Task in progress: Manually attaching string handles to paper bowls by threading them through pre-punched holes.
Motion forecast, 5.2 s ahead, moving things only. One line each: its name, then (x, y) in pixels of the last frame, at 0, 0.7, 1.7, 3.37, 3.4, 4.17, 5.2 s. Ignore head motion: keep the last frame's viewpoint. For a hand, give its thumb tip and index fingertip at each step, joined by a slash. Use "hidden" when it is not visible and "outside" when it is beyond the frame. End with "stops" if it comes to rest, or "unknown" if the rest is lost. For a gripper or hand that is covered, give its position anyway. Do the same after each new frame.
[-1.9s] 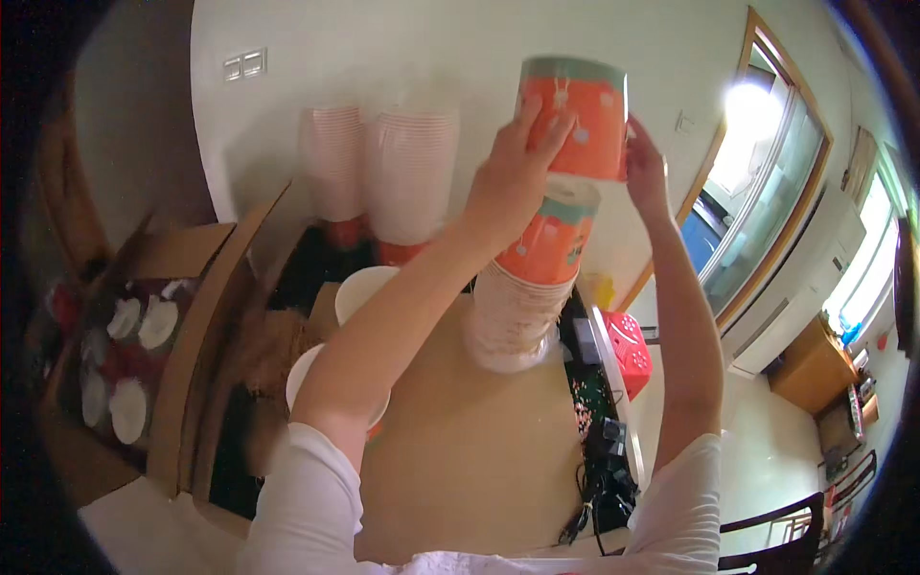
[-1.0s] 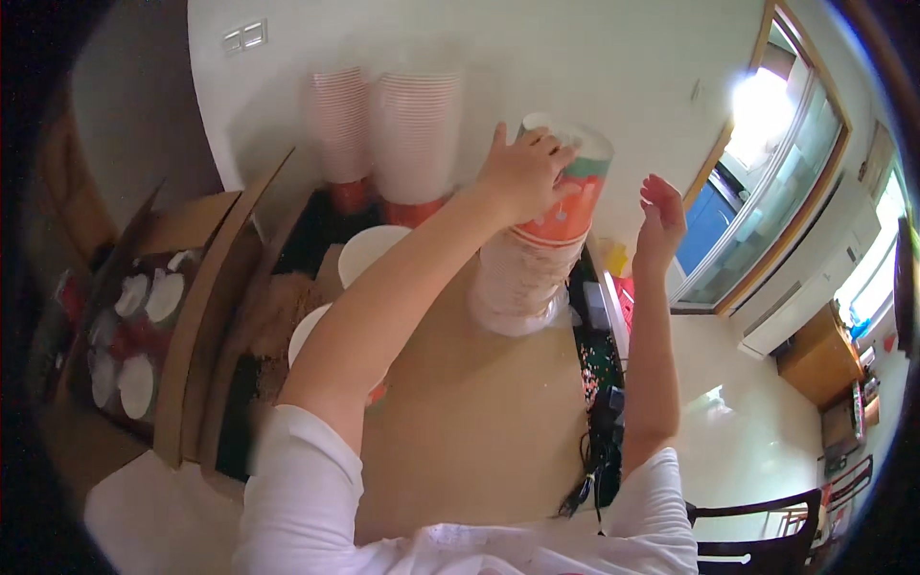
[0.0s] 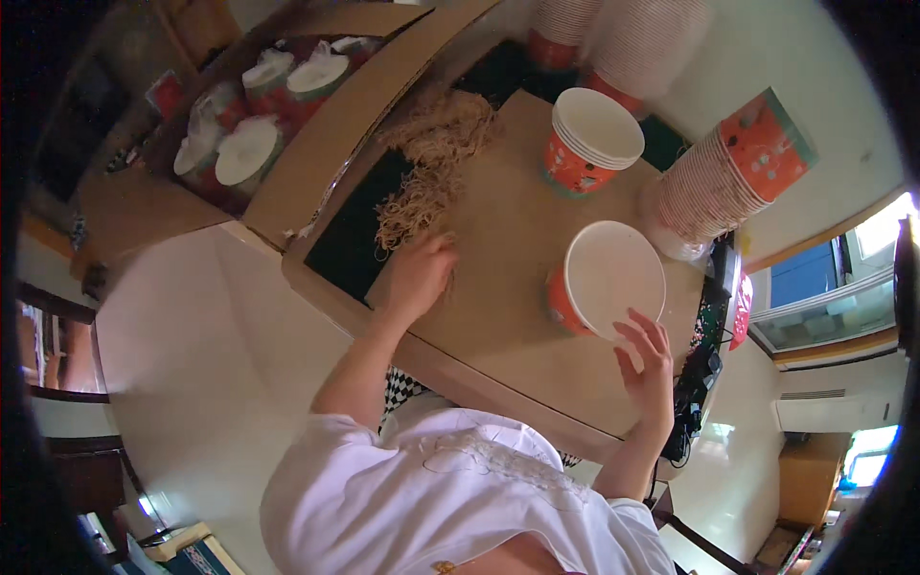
orange paper bowl with white interior: (608, 282) (622, 281) (622, 281) (606, 280) (605, 280) (587, 273) (572, 285)
piece of tan string: (448, 280) (558, 162) (557, 384) (558, 389) (558, 389) (526, 373) (608, 321)
left hand: (449, 264)/(451, 259) (579, 36)/(577, 12) (561, 359)/(563, 352) (582, 333)/(595, 315) (584, 334)/(596, 317) (594, 303)/(593, 305) (603, 344)/(603, 338)
right hand: (623, 351)/(621, 329) (667, 378)/(676, 367) (572, 374)/(577, 368) (593, 333)/(594, 332) (593, 334)/(594, 333) (581, 357)/(591, 347) (617, 317)/(615, 315)

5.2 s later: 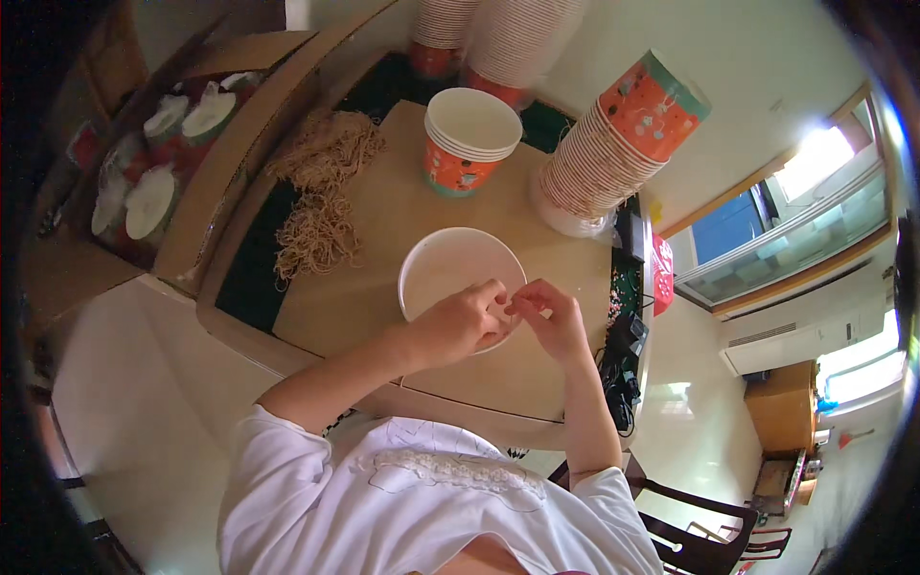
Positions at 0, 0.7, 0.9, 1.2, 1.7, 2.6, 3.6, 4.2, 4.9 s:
piece of tan string: (509, 310) (511, 319) (516, 314) (512, 308) (512, 304) (446, 345) (497, 314) (495, 313) (488, 318)
left hand: (505, 334)/(504, 328) (506, 314)/(507, 320) (511, 330)/(509, 329) (505, 323)/(496, 320) (499, 320)/(493, 316) (493, 306)/(494, 309) (491, 307)/(493, 307) (490, 316)/(487, 313) (484, 307)/(486, 305)
right hand: (518, 305)/(515, 303) (517, 320)/(519, 318) (522, 320)/(521, 314) (524, 309)/(520, 306) (526, 301)/(523, 301) (501, 320)/(507, 306) (501, 320)/(504, 316) (496, 321)/(500, 315) (490, 322)/(500, 314)

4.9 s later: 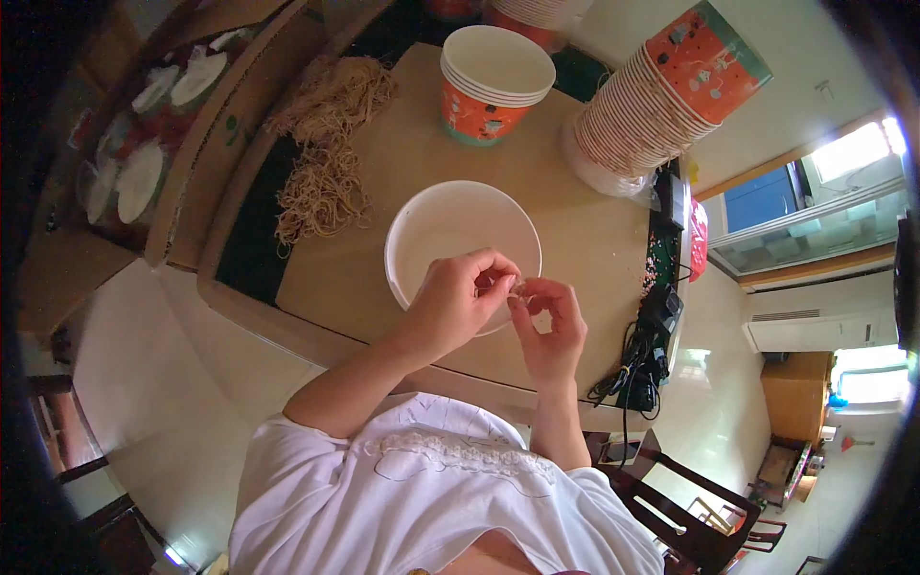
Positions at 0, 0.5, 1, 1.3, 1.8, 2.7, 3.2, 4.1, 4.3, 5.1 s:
orange paper bowl with white interior: (461, 250) (467, 247) (469, 247) (478, 253) (475, 251) (465, 263) (465, 261) (465, 261) (464, 261) (482, 286)
left hand: (510, 280)/(512, 277) (507, 275)/(514, 271) (511, 281)/(508, 280) (514, 283)/(511, 280) (517, 283)/(512, 280) (508, 275)/(502, 274) (511, 296)/(517, 284) (503, 286)/(499, 285) (502, 279)/(494, 274) (505, 252)/(504, 247)
right hand: (516, 296)/(528, 287) (521, 296)/(529, 290) (515, 298)/(522, 293) (518, 297)/(521, 289) (520, 299)/(526, 295) (520, 301)/(526, 304) (525, 303)/(525, 299) (521, 304)/(526, 305) (517, 308)/(521, 306) (527, 318)/(528, 312)

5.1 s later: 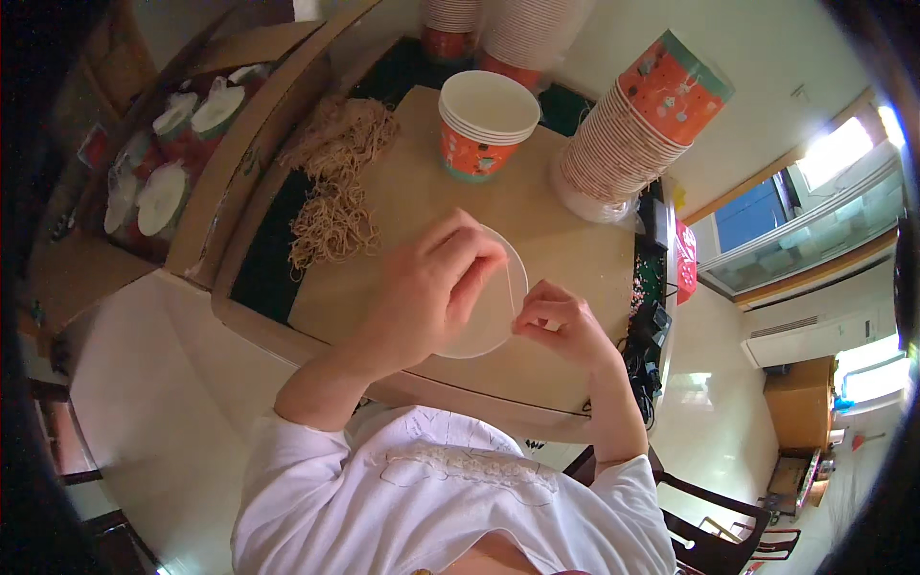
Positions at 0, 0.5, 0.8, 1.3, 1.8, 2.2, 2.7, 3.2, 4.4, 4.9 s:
orange paper bowl with white interior: (476, 299) (470, 291) (471, 264) (478, 312) (448, 282) (448, 282) (444, 268) (454, 262) stops
piece of tan string: (512, 295) (497, 328) (477, 300) (438, 290) (399, 280) (465, 297) (506, 300) (464, 306) (509, 289) (514, 289)
left hand: (494, 263)/(492, 258) (494, 252)/(494, 233) (474, 343)/(475, 327) (412, 326)/(420, 326) (398, 274)/(408, 271) (528, 308)/(530, 300) (500, 309)/(497, 297) (487, 314)/(491, 299) (506, 287)/(498, 283) (514, 298)/(504, 284)
right hand: (518, 331)/(518, 325) (501, 333)/(503, 329) (496, 316)/(495, 314) (607, 269)/(601, 266) (599, 300)/(596, 302) (539, 320)/(539, 320) (517, 306)/(519, 303) (502, 311)/(511, 303) (518, 301)/(518, 292) (524, 287)/(520, 278)

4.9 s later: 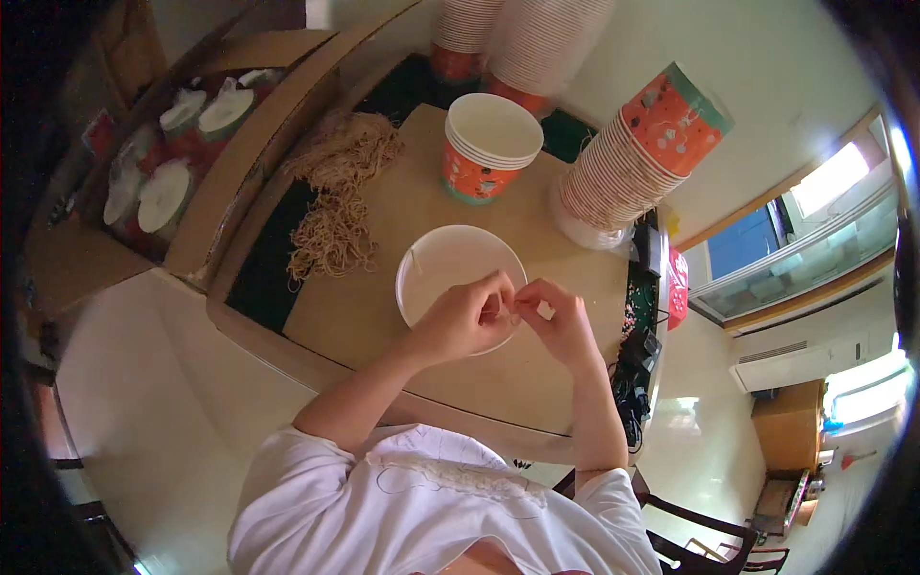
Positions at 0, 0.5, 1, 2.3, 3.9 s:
left hand: (512, 321)/(502, 307) (498, 306)/(490, 299) (495, 326)/(494, 325) (509, 329)/(503, 322) (499, 320)/(501, 323)
right hand: (521, 311)/(518, 301) (517, 306)/(515, 302) (522, 300)/(517, 303) (519, 314)/(517, 311) (503, 332)/(508, 329)

